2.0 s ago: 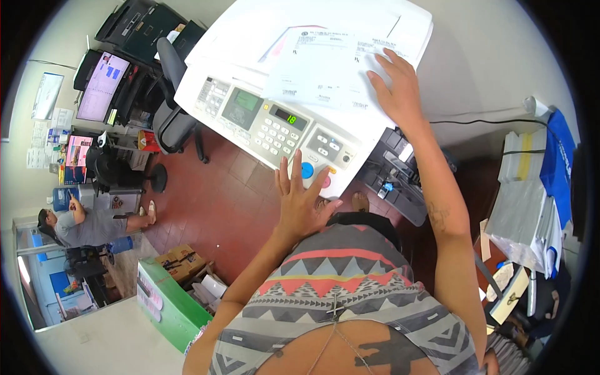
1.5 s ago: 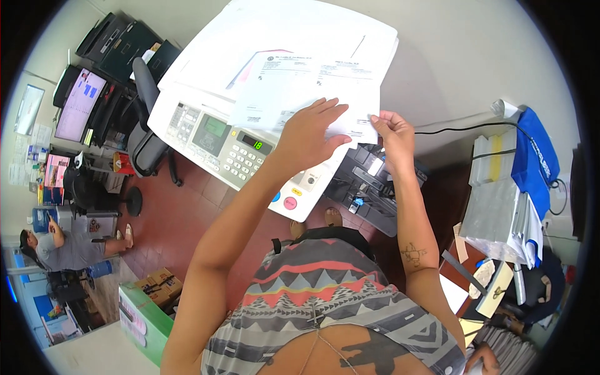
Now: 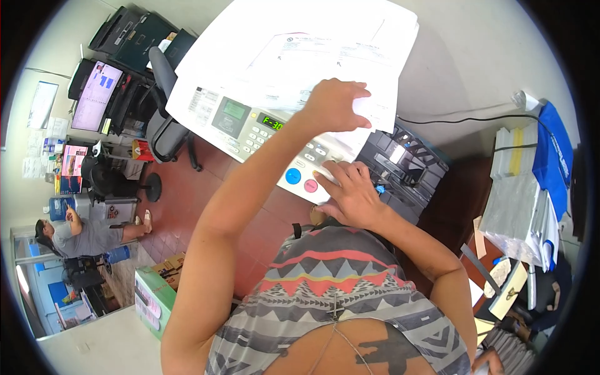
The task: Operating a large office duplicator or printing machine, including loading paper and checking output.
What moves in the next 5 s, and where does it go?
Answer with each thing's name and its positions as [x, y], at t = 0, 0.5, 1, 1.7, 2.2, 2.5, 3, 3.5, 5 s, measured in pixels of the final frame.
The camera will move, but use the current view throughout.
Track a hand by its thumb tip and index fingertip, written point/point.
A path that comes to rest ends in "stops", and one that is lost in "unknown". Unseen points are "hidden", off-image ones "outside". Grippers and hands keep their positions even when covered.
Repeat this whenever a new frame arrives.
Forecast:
stack of printed prescription forms: [330, 80] [330, 80] [331, 79] [335, 76] [334, 76] [335, 70] [326, 68] [327, 70] [329, 73]
left hand: [366, 127]/[366, 98] [377, 134]/[369, 96] [380, 136]/[369, 95] [374, 128]/[369, 91] [347, 82]/[351, 90] [355, 76]/[357, 86] [350, 83]/[348, 86] [343, 81]/[340, 71] [359, 88]/[354, 88]
right hand: [324, 210]/[318, 177] [328, 211]/[320, 178] [303, 214]/[293, 177] [389, 111]/[382, 106] [388, 104]/[400, 90] [348, 97]/[365, 81] [359, 101]/[363, 86] [375, 96]/[387, 75] [364, 102]/[364, 92]

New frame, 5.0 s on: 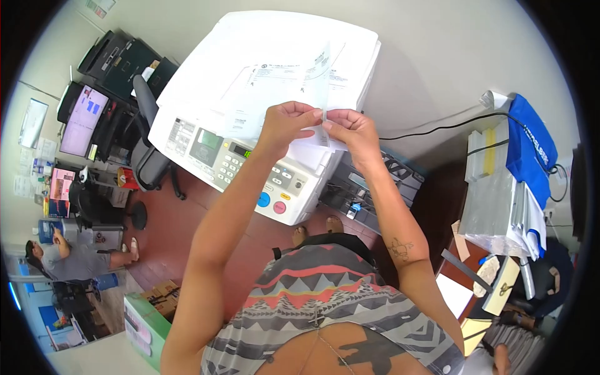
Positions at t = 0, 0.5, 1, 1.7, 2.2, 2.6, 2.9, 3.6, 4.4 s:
stack of printed prescription forms: [291, 101] [280, 100] [283, 112] [282, 111] [282, 111] [282, 111] [282, 111] [282, 111] [284, 104]
single white paper sheet: hidden hidden [330, 85] [348, 67] [183, 44] [177, 118] [145, 105] [168, 86] [181, 95]
left hand: [319, 113]/[315, 113] [319, 115]/[315, 112] [287, 109]/[288, 98] [260, 123]/[252, 116] [186, 146]/[205, 120] [154, 158]/[188, 137] [183, 149]/[182, 143] [176, 128]/[160, 130] [183, 128]/[174, 123]
right hand: [324, 125]/[324, 115] [327, 126]/[329, 112] [371, 102]/[370, 93] [409, 35]/[396, 20] outside [245, 70]/[243, 63] [242, 79]/[241, 75] [248, 52]/[249, 47] [311, 72]/[308, 67]

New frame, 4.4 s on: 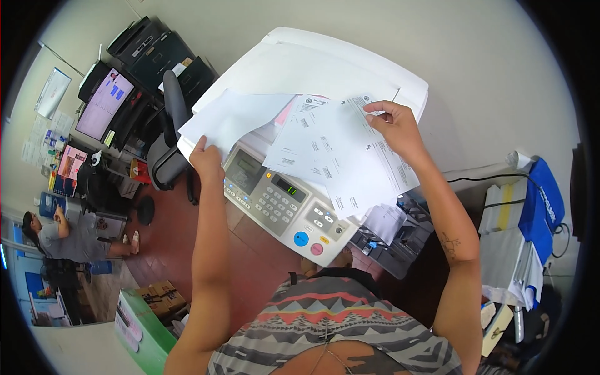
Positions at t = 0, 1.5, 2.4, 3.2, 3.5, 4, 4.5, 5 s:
stack of printed prescription forms: [342, 150] [337, 146] [347, 160] [342, 135] [346, 142] [348, 149] [360, 147] [96, 162]
single white paper sheet: [236, 117] [245, 105] stops
left hand: [218, 143]/[208, 134] [266, 145]/[266, 161] [282, 162]/[272, 157] [287, 145]/[281, 128] [292, 144]/[280, 126] [295, 154]/[279, 132] [293, 141]/[292, 137] [123, 215]/[130, 208]
right hand: [368, 118]/[365, 111] [388, 112]/[390, 102] [389, 176]/[390, 166] [400, 142]/[407, 119] [400, 145]/[409, 125] [405, 155]/[420, 137] [421, 144]/[428, 131] [429, 211]/[427, 210]

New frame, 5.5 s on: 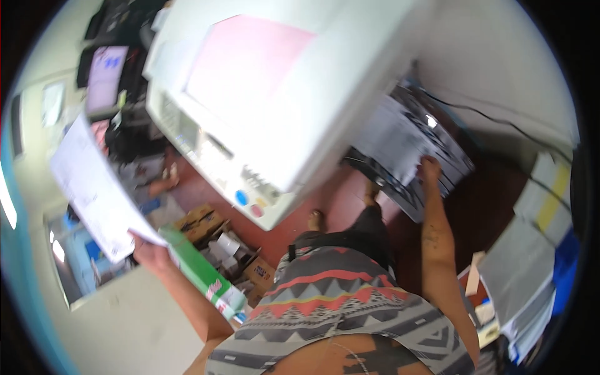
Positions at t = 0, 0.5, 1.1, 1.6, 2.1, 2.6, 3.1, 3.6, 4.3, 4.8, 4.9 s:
stack of printed prescription forms: [98, 192] [100, 202] [95, 195] [91, 199] [115, 165] [186, 94] hidden hidden [142, 113] [152, 145] [163, 139]
batch of printed prescription copies: [394, 141] [394, 141] [396, 141] [392, 142] [396, 138] [313, 347] [208, 286] [312, 130] hidden hidden hidden
thin batch of printed prescription copies: hidden hidden hidden hidden hidden [358, 188] hidden hidden [385, 141] [379, 143] [383, 137]
left hand: [130, 233]/[132, 221] [132, 242]/[133, 229] [122, 237]/[123, 230] [116, 239]/[120, 228] [129, 210]/[131, 199] [162, 150]/[166, 133] [220, 192]/[246, 181] [177, 155]/[204, 129] [109, 195]/[107, 168] [101, 203]/[98, 181] [103, 205]/[100, 182]
right hand: [421, 158]/[420, 155] [432, 140]/[430, 141] [417, 151]/[428, 158] [415, 150]/[419, 155] [408, 148]/[415, 146] [485, 308]/[506, 298] [231, 241]/[277, 169] [330, 72]/[359, 10] [401, 141]/[414, 148] [412, 149]/[417, 153] [412, 146]/[413, 149]

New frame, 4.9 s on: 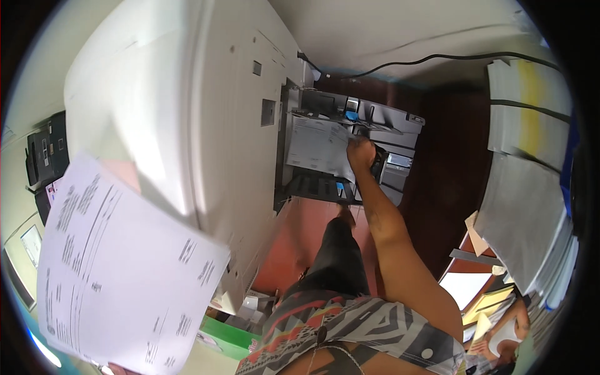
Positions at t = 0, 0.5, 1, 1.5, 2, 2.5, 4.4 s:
stack of printed prescription forms: [127, 272] outside outside outside [429, 365] [428, 370] outside
thin batch of printed prescription copies: [321, 145] [343, 364] [333, 328] [408, 320] hidden hidden hidden
left hand: [115, 345]/[103, 327] [134, 332]/[109, 305] [250, 330]/[257, 313] [399, 329]/[408, 322] [433, 336]/[438, 332] [431, 334]/[437, 327] outside
right hand: [350, 141]/[353, 142] outside [398, 338]/[398, 325] [424, 348]/[428, 343] [432, 330]/[437, 327] [434, 339]/[439, 337] [269, 281]/[268, 275]

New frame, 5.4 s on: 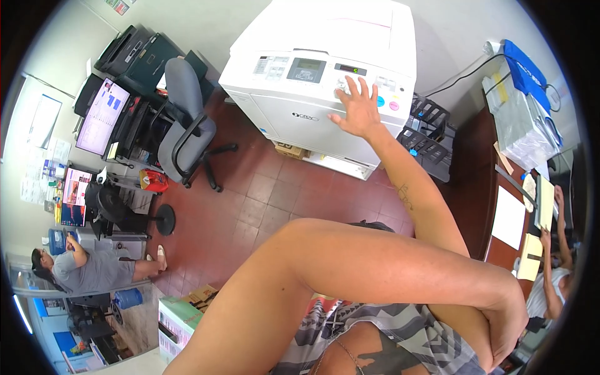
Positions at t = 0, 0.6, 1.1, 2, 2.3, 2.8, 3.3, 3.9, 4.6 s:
left hand: [505, 364]/[502, 359] [495, 295]/[484, 295] [420, 160]/[389, 164] [469, 253]/[475, 229] [487, 272]/[498, 253] [338, 265]/[325, 265] [256, 229]/[250, 238] [229, 104]/[217, 88] [236, 91]/[236, 90]
right hand: [332, 114]/[341, 87] [347, 138]/[357, 108] [325, 214]/[319, 208] [347, 60]/[339, 50] [342, 47]/[333, 41] [396, 41]/[391, 36] [395, 164]/[391, 162] [370, 174]/[371, 174] [453, 144]/[449, 143]

